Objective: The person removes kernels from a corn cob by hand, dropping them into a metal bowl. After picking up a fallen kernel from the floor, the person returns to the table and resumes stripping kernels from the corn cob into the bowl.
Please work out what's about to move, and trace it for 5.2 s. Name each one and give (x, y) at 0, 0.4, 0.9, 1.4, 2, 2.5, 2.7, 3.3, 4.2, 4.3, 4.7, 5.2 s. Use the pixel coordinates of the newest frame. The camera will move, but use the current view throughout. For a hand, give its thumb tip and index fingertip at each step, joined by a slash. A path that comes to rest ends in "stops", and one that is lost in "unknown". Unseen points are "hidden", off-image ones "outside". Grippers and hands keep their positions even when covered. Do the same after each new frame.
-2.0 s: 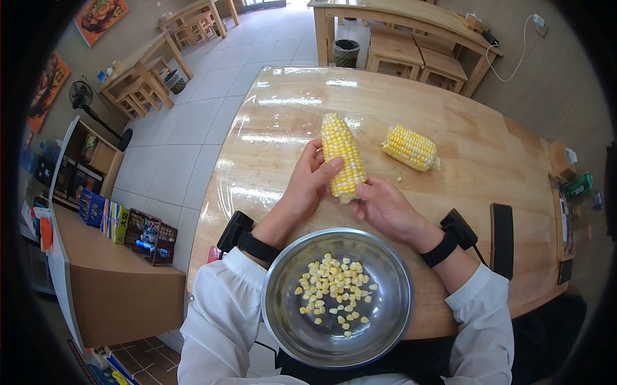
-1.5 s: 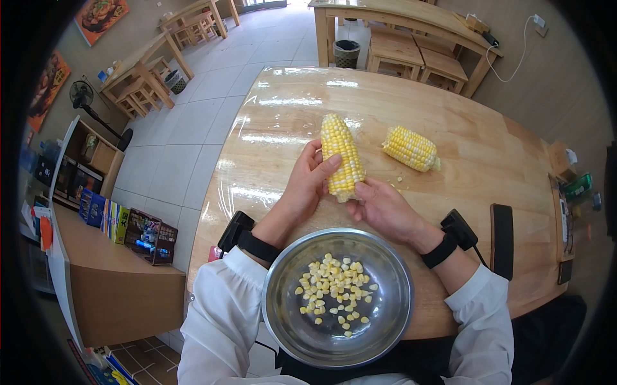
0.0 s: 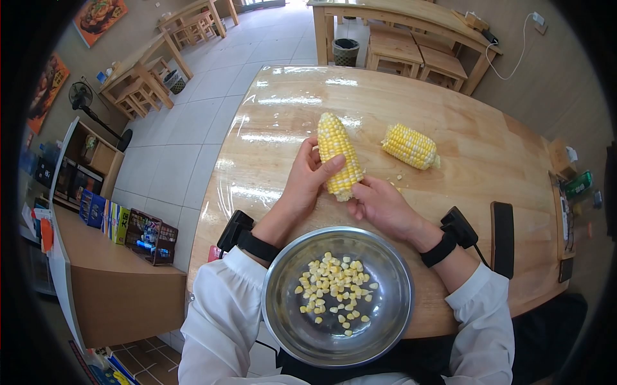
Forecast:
long tapered corn cob: (339, 156) (337, 157) (338, 159) (338, 158) (340, 158) (339, 158) (330, 156) (329, 157) (326, 152) stops
left hand: (341, 155)/(332, 140) (342, 157)/(335, 143) (344, 158)/(341, 147) (345, 159)/(341, 146) (347, 162)/(339, 142) (345, 160)/(338, 142) (339, 153)/(334, 142) (335, 149)/(331, 143) (341, 156)/(322, 137) (342, 156)/(321, 136) (343, 159)/(320, 135) (349, 167)/(322, 136)
right hand: (354, 184)/(342, 190) (354, 186)/(341, 188) (351, 187)/(343, 189) (350, 189)/(343, 190) (353, 187)/(343, 182) (357, 192)/(343, 178) (365, 171)/(358, 173) (359, 186)/(366, 179) (362, 176)/(365, 174) (363, 175)/(366, 173) (364, 174)/(367, 171) (369, 167)/(372, 165)

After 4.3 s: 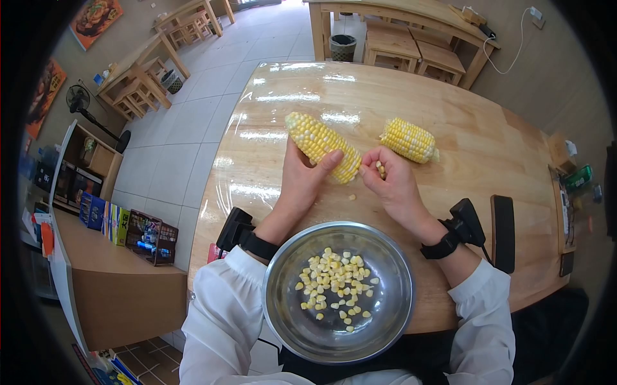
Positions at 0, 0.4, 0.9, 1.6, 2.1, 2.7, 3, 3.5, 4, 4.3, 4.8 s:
long tapered corn cob: (323, 147) (323, 146) (326, 145) (312, 134) (312, 135) (326, 141) (322, 139) (325, 141) (344, 144) stops
handful of corn kernels: (381, 169) (381, 168) (383, 165) (380, 177) (378, 184) (353, 241) (333, 281) hidden hidden hidden hidden
left hand: (339, 151)/(318, 131) (340, 153)/(316, 129) (347, 161)/(319, 131) (319, 139)/(309, 125) (312, 137)/(306, 125) (307, 135)/(321, 125) (295, 129)/(321, 123) (295, 128)/(324, 123) (321, 137)/(336, 124) (336, 147)/(335, 124) (338, 148)/(331, 121)
right hand: (361, 169)/(364, 167) (362, 168)/(365, 165) (367, 161)/(370, 159) (376, 163)/(371, 167) (367, 188)/(372, 182) (337, 296)/(319, 283) (342, 289)/(336, 280) (358, 212)/(370, 214) (372, 157)/(351, 166) (369, 160)/(353, 164) (368, 162)/(355, 156)

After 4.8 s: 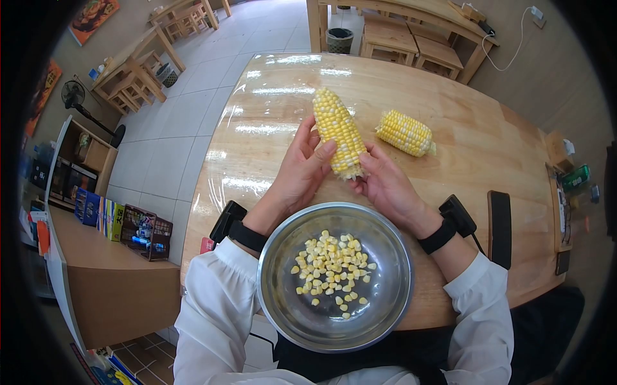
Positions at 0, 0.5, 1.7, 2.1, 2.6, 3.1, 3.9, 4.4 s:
left hand: (332, 140)/(326, 112) (334, 142)/(325, 116) (338, 144)/(321, 119) stops
right hand: (363, 154)/(350, 148) (360, 152)/(350, 150) (359, 165)/(343, 155) (359, 157)/(344, 160) (353, 163)/(341, 159) (355, 162)/(341, 164) (353, 162)/(343, 168) (353, 167)/(340, 162)

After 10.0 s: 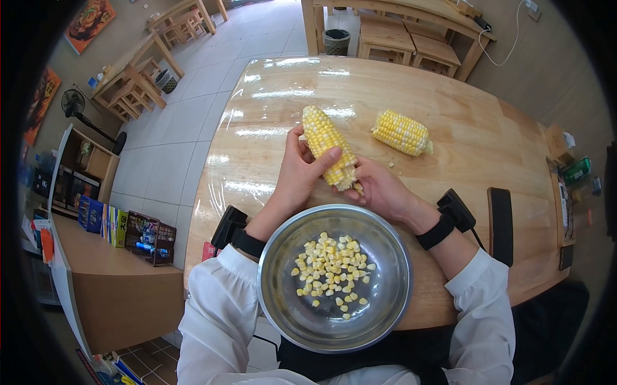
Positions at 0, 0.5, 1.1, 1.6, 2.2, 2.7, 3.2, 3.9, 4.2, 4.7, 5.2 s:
right hand: (352, 167)/(334, 163) (353, 153)/(342, 162) (355, 156)/(342, 156) (349, 165)/(337, 159) (361, 154)/(340, 156) (355, 161)/(338, 151) (354, 155)/(338, 152) (359, 150)/(344, 167) (359, 158)/(345, 162) (358, 156)/(343, 161) (349, 157)/(341, 173)

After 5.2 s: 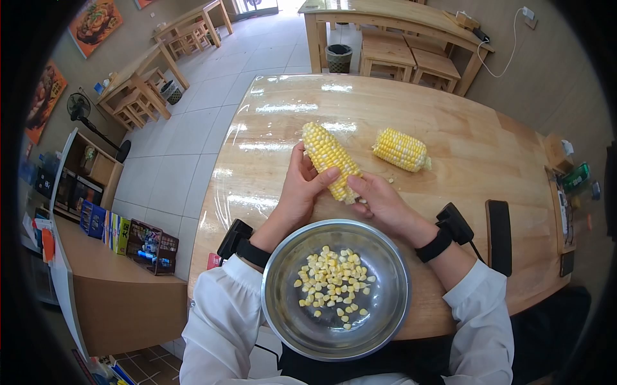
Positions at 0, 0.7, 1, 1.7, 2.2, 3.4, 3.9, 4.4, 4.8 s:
long tapered corn cob: (332, 162) (331, 162) (330, 163) (331, 165) (326, 159) (331, 154) (349, 157) stops
handful of corn kernels: (363, 201) (363, 201) (365, 203) (364, 204) (375, 184) hidden hidden hidden hidden
left hand: (336, 168)/(320, 141) (336, 167)/(319, 140) (340, 171)/(321, 141) (340, 170)/(319, 141) (314, 155)/(321, 141) (301, 145)/(327, 139) (336, 171)/(351, 159) (334, 176)/(353, 165) (340, 174)/(355, 166)
right hand: (350, 174)/(343, 189) (347, 178)/(342, 188) (357, 180)/(346, 185) (345, 182)/(339, 189) (370, 164)/(359, 176) (346, 123)/(315, 138) (364, 128)/(334, 150) (362, 130)/(335, 153) (361, 132)/(336, 152)

